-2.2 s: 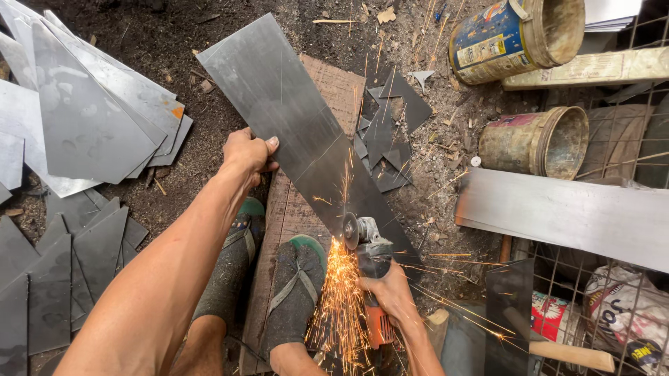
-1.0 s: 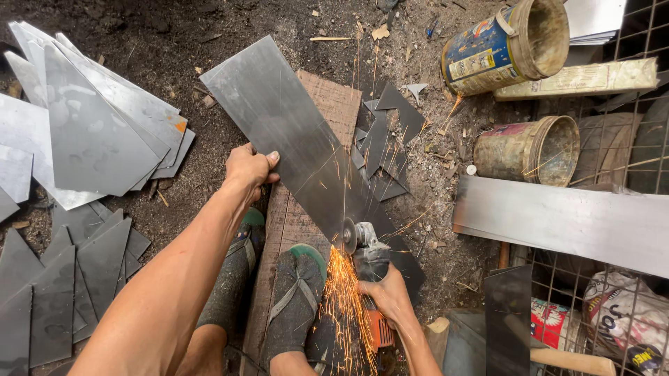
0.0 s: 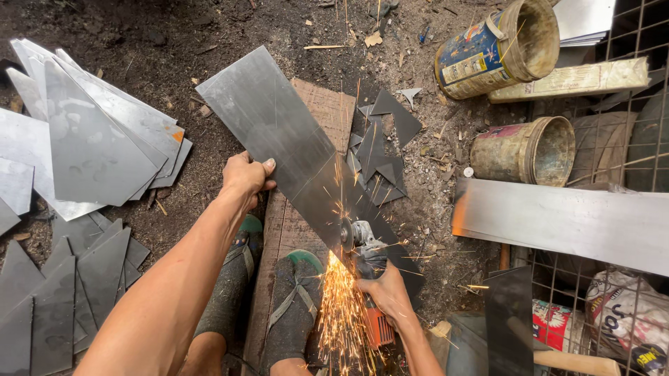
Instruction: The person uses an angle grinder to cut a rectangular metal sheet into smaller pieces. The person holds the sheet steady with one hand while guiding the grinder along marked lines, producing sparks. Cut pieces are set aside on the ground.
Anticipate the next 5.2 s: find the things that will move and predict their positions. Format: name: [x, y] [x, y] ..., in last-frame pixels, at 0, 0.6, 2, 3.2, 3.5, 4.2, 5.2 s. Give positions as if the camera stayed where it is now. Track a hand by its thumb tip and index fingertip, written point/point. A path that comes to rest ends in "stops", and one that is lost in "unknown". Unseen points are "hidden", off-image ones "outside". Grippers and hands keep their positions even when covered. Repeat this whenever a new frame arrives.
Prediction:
orange and gray angle grinder: [372, 273] [372, 267] [373, 258] [372, 252] [371, 248] [371, 247] [371, 240]
right hand: [358, 285]/[364, 270] [359, 280]/[364, 266] [358, 268]/[364, 253] [358, 264]/[363, 251] [357, 262]/[363, 250] [357, 258]/[361, 248] [358, 250]/[360, 238]

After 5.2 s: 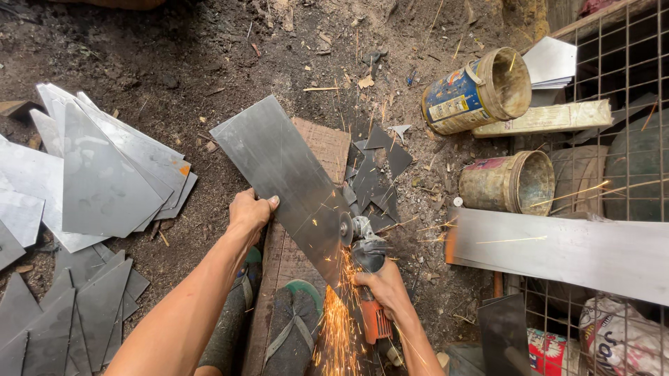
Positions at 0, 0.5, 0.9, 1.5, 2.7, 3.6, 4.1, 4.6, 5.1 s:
long rectangular steel sheet: [305, 204] [304, 202] [299, 211] [285, 197] [272, 207] [270, 207] [279, 201] [313, 192] [330, 199]
orange and gray angle grinder: [369, 268] [370, 264] [389, 280] [392, 305] [369, 280] [366, 281] [373, 292] [378, 299] [374, 301]
left hand: [277, 200]/[268, 199] [276, 198]/[270, 196] [260, 217]/[258, 221] [234, 207]/[238, 212] [209, 239]/[216, 240] [209, 240]/[211, 235] [230, 232]/[234, 230] [260, 193]/[259, 194] [270, 165]/[256, 168]
right hand: [357, 278]/[358, 266] [356, 276]/[361, 263] [375, 290]/[381, 279] [377, 314]/[381, 303] [353, 289]/[359, 276] [349, 290]/[358, 275] [357, 297]/[362, 286] [363, 307]/[371, 293] [359, 307]/[364, 295]

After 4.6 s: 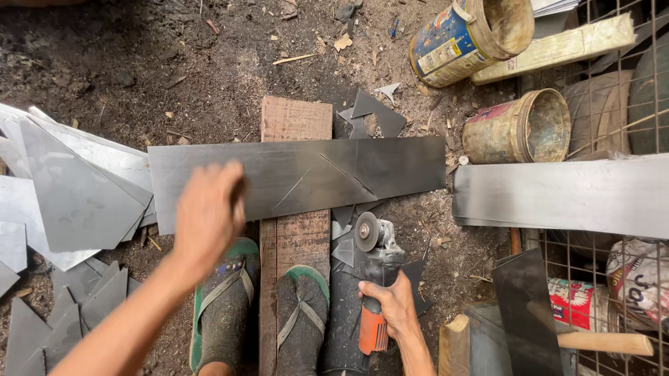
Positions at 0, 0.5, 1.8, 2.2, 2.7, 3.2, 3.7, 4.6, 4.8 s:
long rectangular steel sheet: [293, 178] [317, 180] [313, 184] [308, 186] [285, 202] [289, 195] [262, 86] [229, 167] [247, 171]
orange and gray angle grinder: [377, 277] [374, 279] [373, 279] [376, 280] [380, 287] [380, 286] [406, 288] [409, 282] [407, 289]
left hand: [236, 188]/[237, 189] [247, 156]/[235, 161] [264, 142]/[251, 135] [253, 157]/[241, 149] [230, 162]/[218, 157] [252, 184]/[239, 179] [252, 183]/[248, 157] [300, 210]/[308, 206] [180, 118]/[182, 103]
right hand: [363, 287]/[370, 271] [358, 288]/[363, 274] [358, 286]/[363, 272] [362, 289]/[368, 274] [366, 294]/[370, 279] [366, 293]/[369, 282] [393, 293]/[394, 288] [398, 287]/[395, 283] [393, 294]/[392, 286]

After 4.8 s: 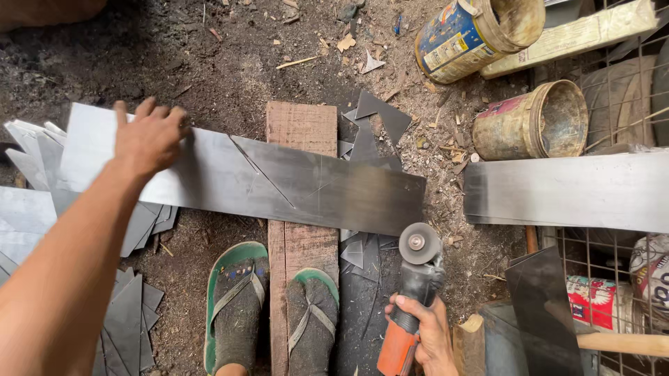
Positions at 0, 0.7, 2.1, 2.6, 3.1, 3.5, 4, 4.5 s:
long rectangular steel sheet: [251, 178] [254, 194] [249, 193] stops
orange and gray angle grinder: [415, 294] [385, 283] [377, 274] [381, 274] [380, 269] [380, 267] [380, 263] [379, 257]
left hand: [183, 127]/[185, 113] [218, 166]/[209, 156] [215, 161]/[209, 153] stops
right hand: [401, 299]/[400, 291] [369, 294]/[374, 279] [363, 287]/[371, 262] [366, 286]/[374, 266] [363, 284]/[372, 261] [365, 281]/[372, 259] [363, 277]/[371, 254] [364, 272]/[372, 251]

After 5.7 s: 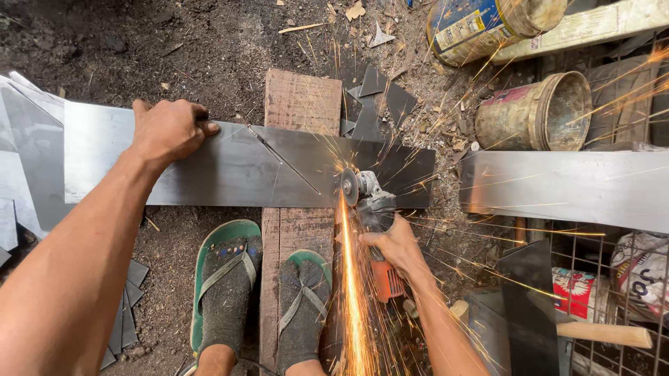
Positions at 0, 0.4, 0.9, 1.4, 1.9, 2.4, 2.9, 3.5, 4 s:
orange and gray angle grinder: [377, 226] [377, 221] [376, 219] [375, 219] [376, 230] [380, 245] [378, 251] stops
left hand: [214, 124]/[205, 121] [215, 125]/[206, 123] [215, 125]/[206, 124] [214, 125]/[205, 123] [214, 127]/[205, 125] [215, 126]/[207, 126] [216, 127]/[207, 128] [220, 128]/[208, 130] [224, 128]/[219, 131]
right hand: [361, 241]/[367, 221] [363, 237]/[367, 222] [362, 235]/[367, 220] [360, 234]/[366, 216] [361, 243]/[367, 228] [364, 261]/[371, 243] [366, 265]/[371, 247] [362, 263]/[369, 249] [361, 261]/[367, 244]

